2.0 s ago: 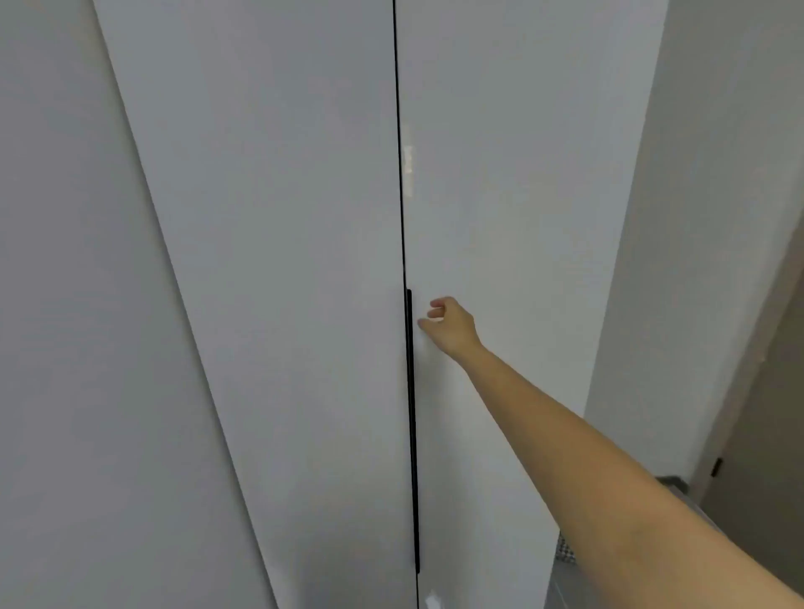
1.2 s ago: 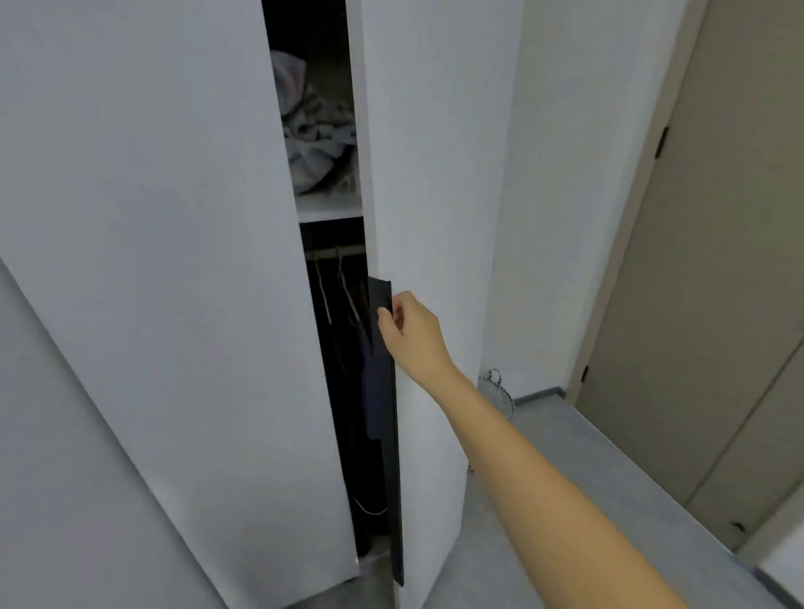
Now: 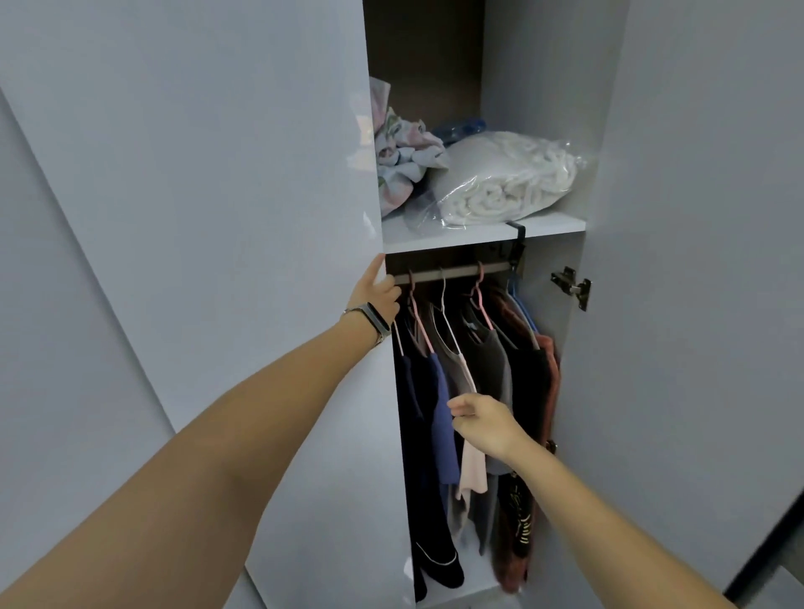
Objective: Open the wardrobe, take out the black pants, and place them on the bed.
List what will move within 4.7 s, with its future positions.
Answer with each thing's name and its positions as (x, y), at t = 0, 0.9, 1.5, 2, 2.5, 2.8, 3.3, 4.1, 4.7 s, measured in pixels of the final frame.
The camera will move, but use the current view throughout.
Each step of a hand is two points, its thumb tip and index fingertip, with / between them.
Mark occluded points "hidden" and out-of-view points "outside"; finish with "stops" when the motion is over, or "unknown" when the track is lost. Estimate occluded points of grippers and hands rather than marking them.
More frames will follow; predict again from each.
plain white wardrobe door: (245, 276) outside (191, 424) (191, 424) (191, 424) (191, 424) (191, 424) hidden hidden
black striped pants on purple and beige hangers: (421, 483) (421, 483) (421, 483) (409, 457) (417, 438) (420, 433) (432, 461) (453, 543) outside
blue pants on pink hangers: (440, 421) (440, 421) (440, 421) (440, 421) (436, 375) (442, 342) (414, 311) stops
left hand: (379, 327)/(384, 303) (279, 514)/(292, 487) (395, 400)/(395, 390) (377, 368)/(382, 364) (397, 354)/(378, 343) (384, 354)/(388, 340) (407, 362)/(406, 358) (448, 404)/(442, 372) outside
right hand: (459, 421)/(449, 406) (468, 461)/(452, 443) (438, 399)/(425, 393) (395, 348)/(396, 347) (415, 314)/(414, 317) (421, 314)/(429, 325) (411, 346)/(407, 351) (441, 413)/(454, 430) outside

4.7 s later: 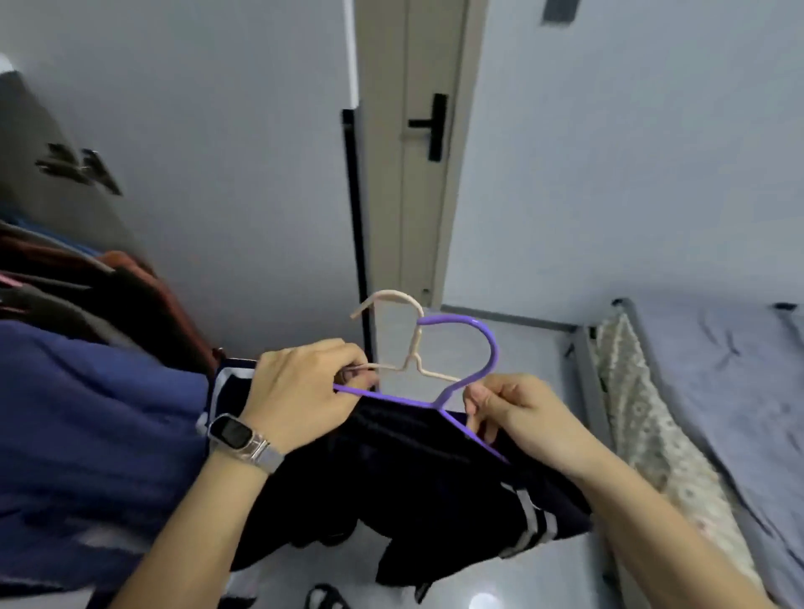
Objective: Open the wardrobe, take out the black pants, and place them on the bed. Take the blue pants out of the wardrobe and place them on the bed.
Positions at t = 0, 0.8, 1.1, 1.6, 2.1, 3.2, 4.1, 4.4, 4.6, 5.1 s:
black striped pants on purple and beige hangers: (402, 483) (763, 606) outside outside outside outside outside stops
left hand: (374, 371)/(357, 370) outside outside outside outside outside outside outside (775, 284)/(765, 266) (557, 301)/(527, 278)
right hand: (467, 385)/(471, 420) outside outside outside outside outside outside outside outside (604, 279)/(583, 254)

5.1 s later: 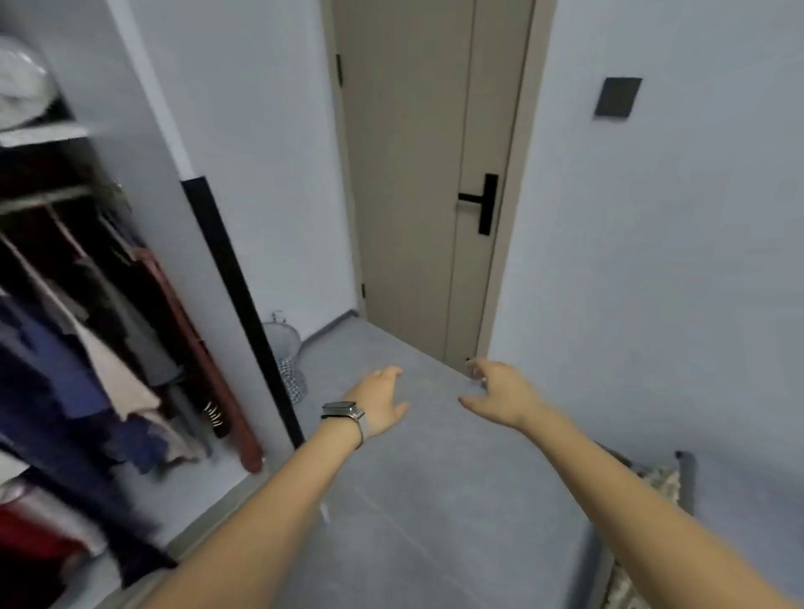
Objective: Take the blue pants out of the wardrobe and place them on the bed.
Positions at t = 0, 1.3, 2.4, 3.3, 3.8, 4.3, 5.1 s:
blue pants on pink hangers: (63, 389) (2, 329) outside (23, 358) (113, 407) outside outside
left hand: (408, 401)/(398, 368) outside outside outside/(2, 286) (161, 344)/(180, 351) outside outside
right hand: (458, 397)/(465, 365) outside/(7, 271) outside (10, 318)/outside (194, 431)/(176, 448) outside unknown

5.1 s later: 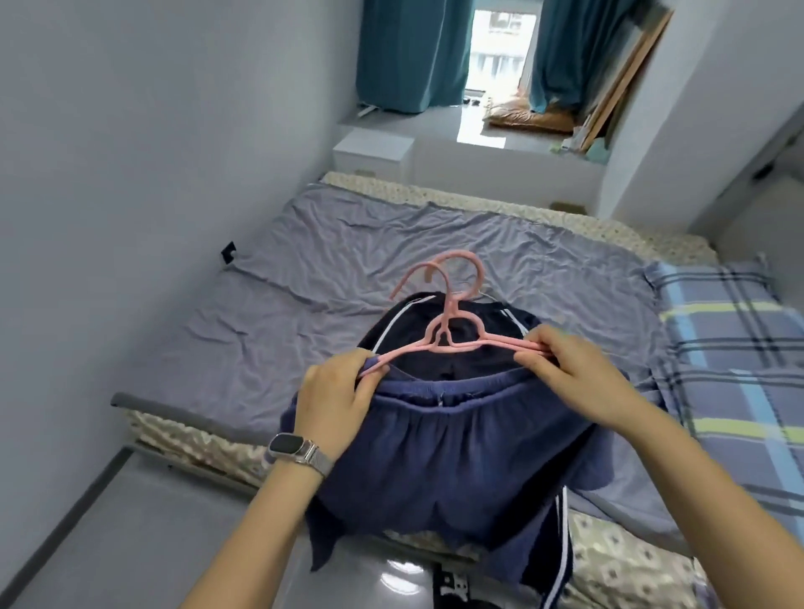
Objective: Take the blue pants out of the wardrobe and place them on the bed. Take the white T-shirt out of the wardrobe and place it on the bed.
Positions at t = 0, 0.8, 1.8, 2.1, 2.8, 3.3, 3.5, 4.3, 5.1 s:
blue pants on pink hangers: (446, 465) (473, 341) (464, 377) stops
left hand: (382, 363)/(375, 375) (428, 287)/(426, 282) (359, 327)/(356, 321) (196, 460)/(193, 446) unknown
right hand: (514, 354)/(525, 363) (515, 262)/(519, 270) (403, 312)/(399, 312) (262, 385)/(253, 384) unknown

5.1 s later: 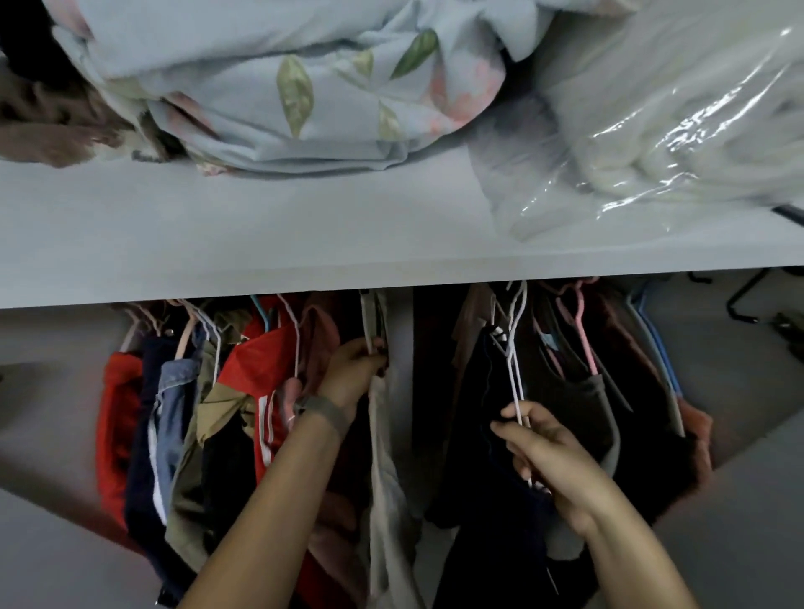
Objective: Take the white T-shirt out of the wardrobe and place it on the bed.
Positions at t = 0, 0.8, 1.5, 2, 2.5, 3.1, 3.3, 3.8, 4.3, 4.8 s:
white T-shirt on hanger: (389, 496) (448, 558) outside outside hidden hidden hidden hidden hidden hidden
dark navy pants on white hanger: (490, 502) (514, 587) (534, 589) outside hidden hidden hidden hidden hidden hidden
left hand: (383, 363)/(391, 348) (453, 449)/(468, 447) outside/(552, 561) unknown
right hand: (488, 425)/(495, 419) (451, 519)/(457, 497) outside unknown

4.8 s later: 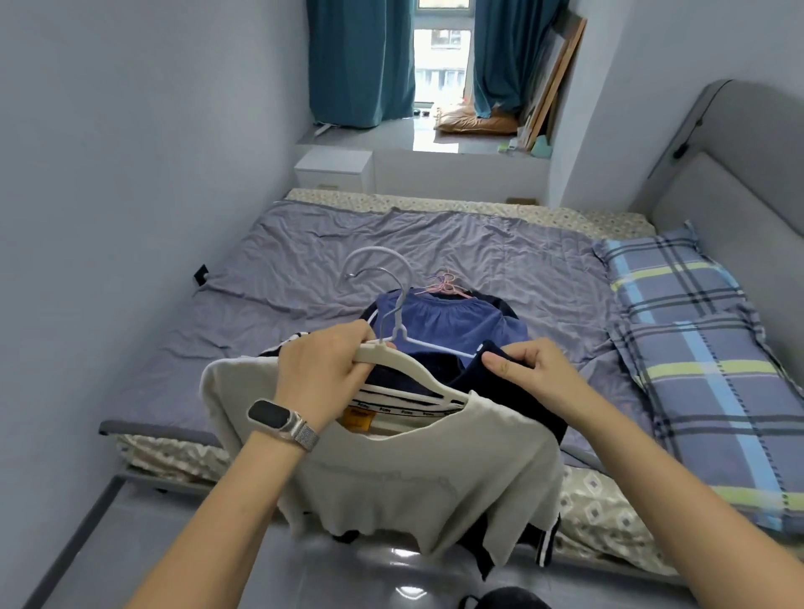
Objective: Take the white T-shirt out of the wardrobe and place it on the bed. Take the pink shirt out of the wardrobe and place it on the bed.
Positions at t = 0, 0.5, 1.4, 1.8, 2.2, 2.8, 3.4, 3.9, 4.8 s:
white T-shirt on hanger: (402, 471) (397, 444) (451, 286) (445, 291) (457, 275) (443, 327) (431, 349) (431, 349) hidden
dark navy pants on white hanger: (490, 383) (473, 365) (481, 281) (528, 446) (528, 446) (528, 446) (528, 446) hidden hidden
left hand: (379, 341)/(361, 358) (382, 327)/(385, 311) (433, 235)/(435, 236) (439, 233)/(440, 235) (421, 234)/(413, 227) (403, 264)/(403, 262) (353, 333)/(345, 318) outside unknown
right hand: (480, 356)/(489, 376) (458, 334)/(458, 345) (482, 233)/(483, 234) (471, 264)/(467, 266) (488, 219)/(490, 223) (457, 276)/(456, 262) (422, 315)/(425, 295) outside/(54, 600) unknown

